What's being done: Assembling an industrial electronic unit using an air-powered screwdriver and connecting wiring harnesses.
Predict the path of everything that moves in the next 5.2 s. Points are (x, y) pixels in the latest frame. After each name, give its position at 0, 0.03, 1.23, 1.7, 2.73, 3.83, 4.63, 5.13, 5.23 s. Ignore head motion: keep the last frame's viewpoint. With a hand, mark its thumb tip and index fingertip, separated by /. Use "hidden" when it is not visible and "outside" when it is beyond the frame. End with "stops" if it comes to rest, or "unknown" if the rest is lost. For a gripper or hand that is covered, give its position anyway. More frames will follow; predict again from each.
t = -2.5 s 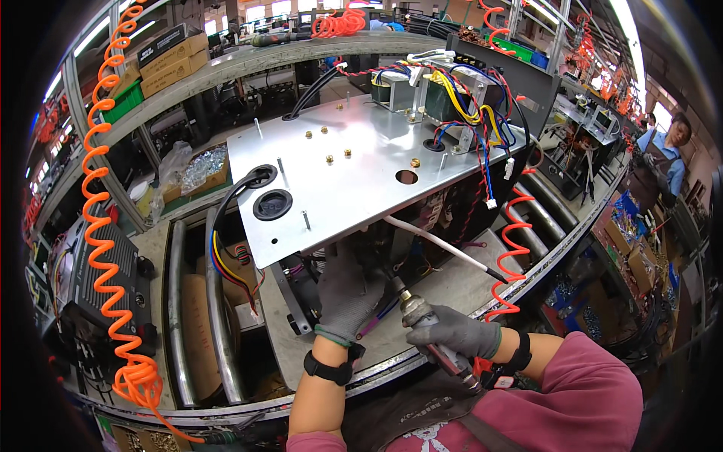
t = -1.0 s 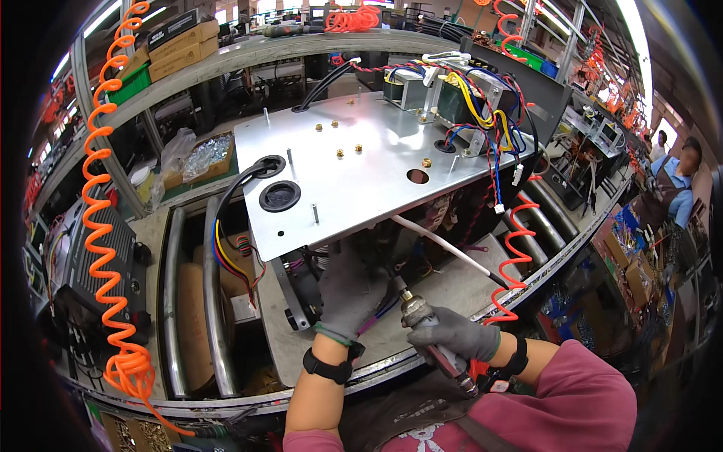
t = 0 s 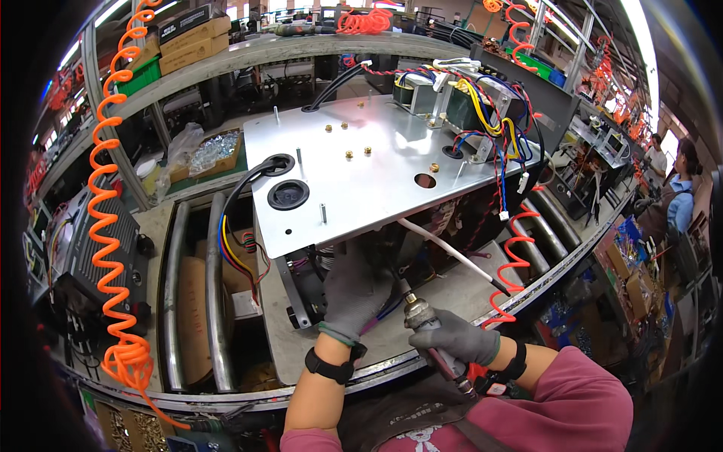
pneumatic screwdriver: (427, 325) (427, 325) (423, 327) (420, 329) (423, 327) (412, 332) stops
left hand: (381, 266)/(363, 233) (380, 265)/(363, 232) (320, 314)/(296, 293) (316, 318)/(296, 296) (325, 320)/(309, 296) (359, 271)/(355, 239) (372, 280)/(355, 230) (375, 278)/(363, 244) (375, 279)/(364, 245)
right hand: (411, 340)/(406, 327) (411, 340)/(406, 327) (411, 343)/(404, 330) (408, 348)/(402, 338) (407, 343)/(403, 330) (401, 349)/(399, 345) stops

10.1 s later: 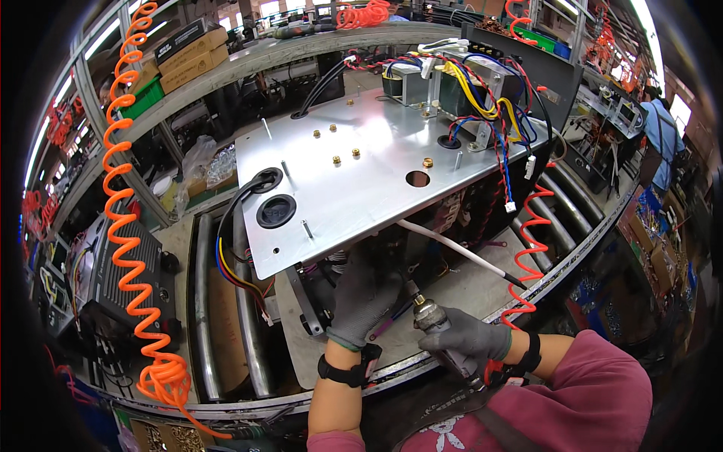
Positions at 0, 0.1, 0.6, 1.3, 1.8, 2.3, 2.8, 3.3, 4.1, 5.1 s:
left hand: (397, 275)/(380, 236) (396, 275)/(381, 238) (399, 274)/(376, 238) (397, 275)/(372, 233) (334, 317)/(304, 302) (329, 317)/(312, 297) (386, 275)/(375, 250) (386, 272)/(384, 254) (382, 268)/(377, 241) (393, 273)/(385, 247)
right hand: (421, 345)/(417, 329) (422, 345)/(416, 328) (422, 345)/(419, 329) (427, 344)/(419, 327) (432, 335)/(429, 328) (441, 335)/(436, 331) (429, 351)/(429, 331) (426, 347)/(417, 335) stops

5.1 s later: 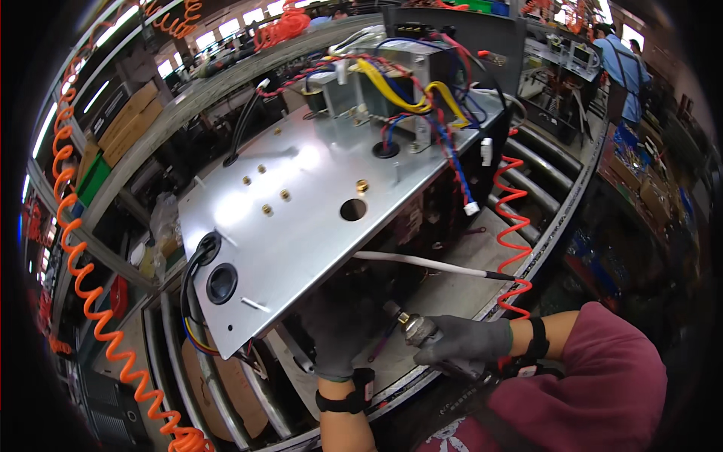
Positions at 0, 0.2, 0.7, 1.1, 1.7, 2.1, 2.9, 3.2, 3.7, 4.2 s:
pneumatic screwdriver: (428, 337) (405, 339) (431, 331) (443, 354) (502, 316) (451, 312) (439, 303) (443, 303) (443, 296) (446, 293)
left hand: (367, 299)/(350, 275) (348, 279)/(369, 261) (467, 213)/(474, 201) (487, 209)/(484, 194) (281, 317)/(263, 297) (335, 262)/(283, 257) (269, 285)/(266, 263) (286, 282)/(274, 252) (315, 264)/(285, 238) (332, 309)/(315, 291)
right hand: (415, 364)/(411, 352) (405, 366)/(400, 357) (441, 354)/(432, 327) (452, 375)/(433, 355) (497, 369)/(458, 325) (470, 325)/(442, 307) (447, 315)/(413, 299) (449, 317)/(423, 296) (454, 314)/(434, 284) (455, 309)/(449, 281)

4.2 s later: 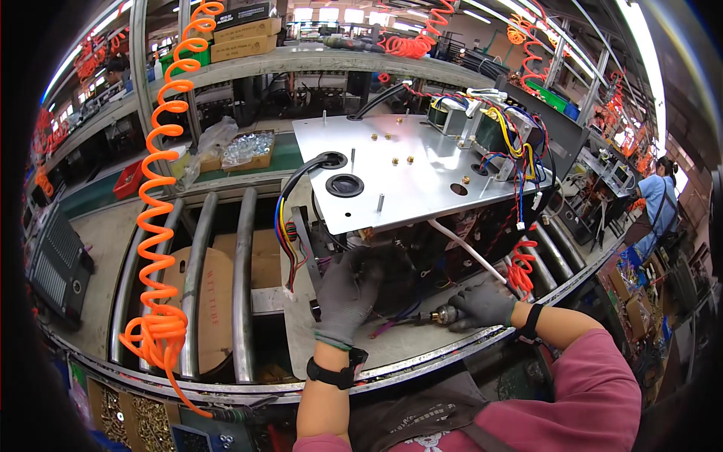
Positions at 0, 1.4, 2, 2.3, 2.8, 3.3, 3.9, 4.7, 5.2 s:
pneumatic screwdriver: (452, 313) (449, 319) (440, 324) (446, 329) (448, 329) (444, 328) stops
left hand: (378, 272)/(368, 252) (393, 268)/(387, 239) (399, 263)/(383, 235) stops
right hand: (455, 328)/(458, 305) (444, 324)/(439, 328) (430, 332)/(441, 322) (446, 315)/(433, 335) (435, 335)/(434, 341) (432, 335)/(430, 342) (428, 337)/(430, 339) stops

